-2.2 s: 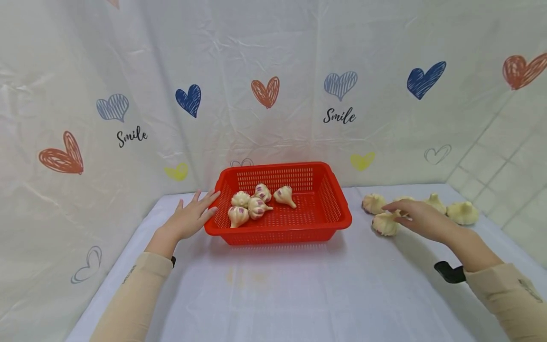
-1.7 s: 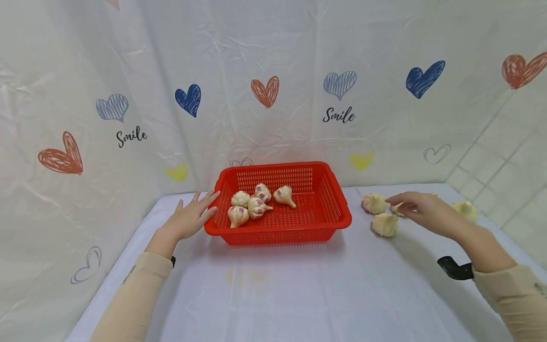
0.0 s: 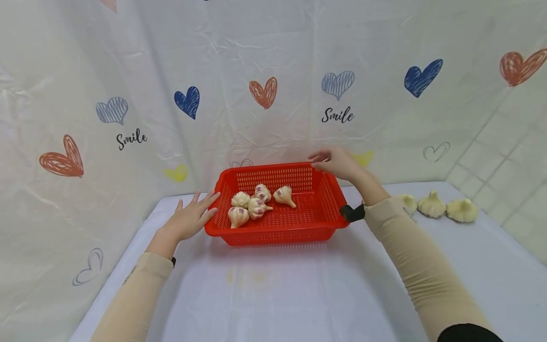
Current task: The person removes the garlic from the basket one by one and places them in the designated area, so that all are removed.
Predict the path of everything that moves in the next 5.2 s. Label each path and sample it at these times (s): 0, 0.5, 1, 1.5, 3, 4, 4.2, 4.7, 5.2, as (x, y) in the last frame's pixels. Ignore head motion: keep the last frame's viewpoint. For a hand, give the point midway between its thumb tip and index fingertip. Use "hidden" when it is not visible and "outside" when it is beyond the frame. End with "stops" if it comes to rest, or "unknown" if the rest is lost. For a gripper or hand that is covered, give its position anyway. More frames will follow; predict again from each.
white garlic bulb with purple marks: (284, 196) (284, 196) (284, 196) (283, 195) (285, 189) (289, 177) (292, 178) (303, 182) (321, 182)
right hand: (318, 163) (302, 167) (295, 184) (288, 191) (289, 188) (292, 178) (296, 179) (307, 182) (327, 182)

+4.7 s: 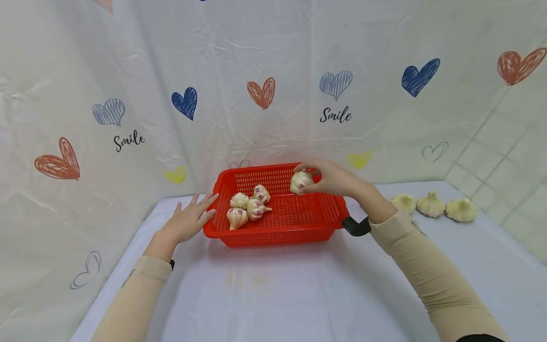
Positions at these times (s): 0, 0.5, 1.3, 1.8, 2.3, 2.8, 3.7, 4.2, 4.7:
white garlic bulb with purple marks: (302, 182) (320, 183) (355, 189) (380, 189) (397, 194) (413, 200) (421, 216) (422, 225) (421, 226)
right hand: (306, 182) (325, 182) (358, 189) (385, 188) (401, 190) (417, 196) (423, 212) (421, 223) (423, 225)

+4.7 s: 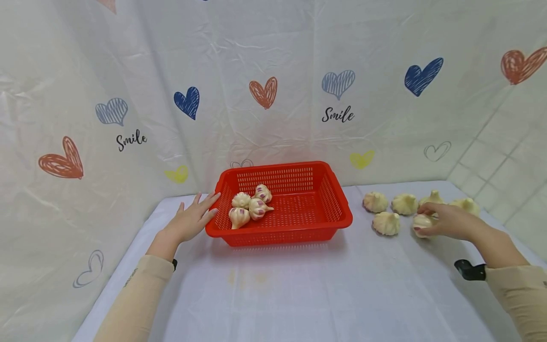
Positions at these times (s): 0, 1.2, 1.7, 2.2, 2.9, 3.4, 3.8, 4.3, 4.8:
right hand: (426, 224) (424, 216) (427, 205) (409, 189) (355, 177) (328, 168) (305, 163) (280, 173) (269, 198)

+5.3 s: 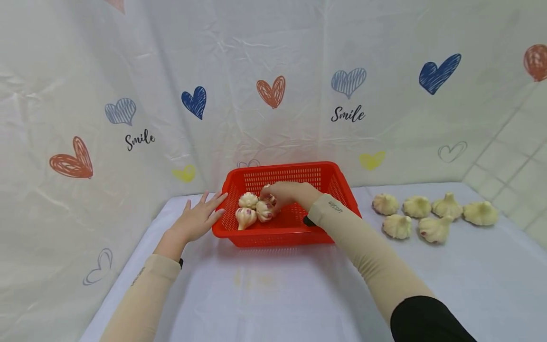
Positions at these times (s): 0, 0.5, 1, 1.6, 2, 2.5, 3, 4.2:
white garlic bulb with purple marks: (266, 210) (268, 215) (274, 209) (282, 192) (286, 187) (295, 185) (311, 186) (363, 182)
right hand: (273, 210) (273, 214) (278, 207) (290, 192) (295, 186) (306, 186) (323, 187) (377, 184)

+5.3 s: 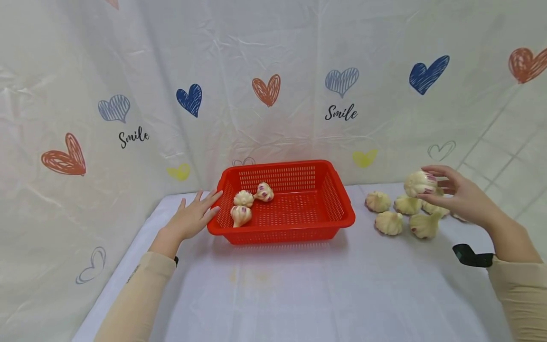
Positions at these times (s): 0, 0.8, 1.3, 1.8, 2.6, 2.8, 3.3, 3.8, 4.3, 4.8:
white garlic bulb with purple marks: (420, 184) (450, 196) (464, 205) (469, 220) (459, 228) (457, 227) stops
right hand: (429, 183) (455, 191) (470, 200) (475, 217) (466, 226) (463, 226) (461, 223) (465, 223) (470, 224) (477, 207)

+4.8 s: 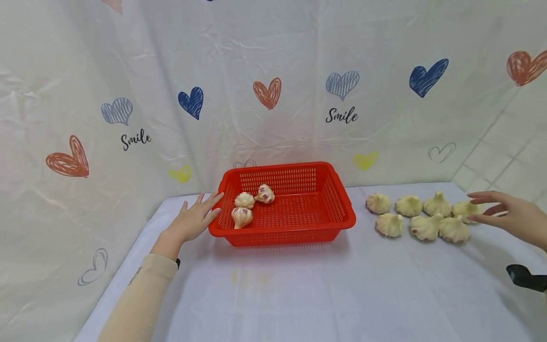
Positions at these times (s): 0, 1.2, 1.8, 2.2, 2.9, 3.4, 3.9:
right hand: (477, 208) (377, 177) (333, 188) (303, 198) (272, 215) (256, 215) (243, 221)

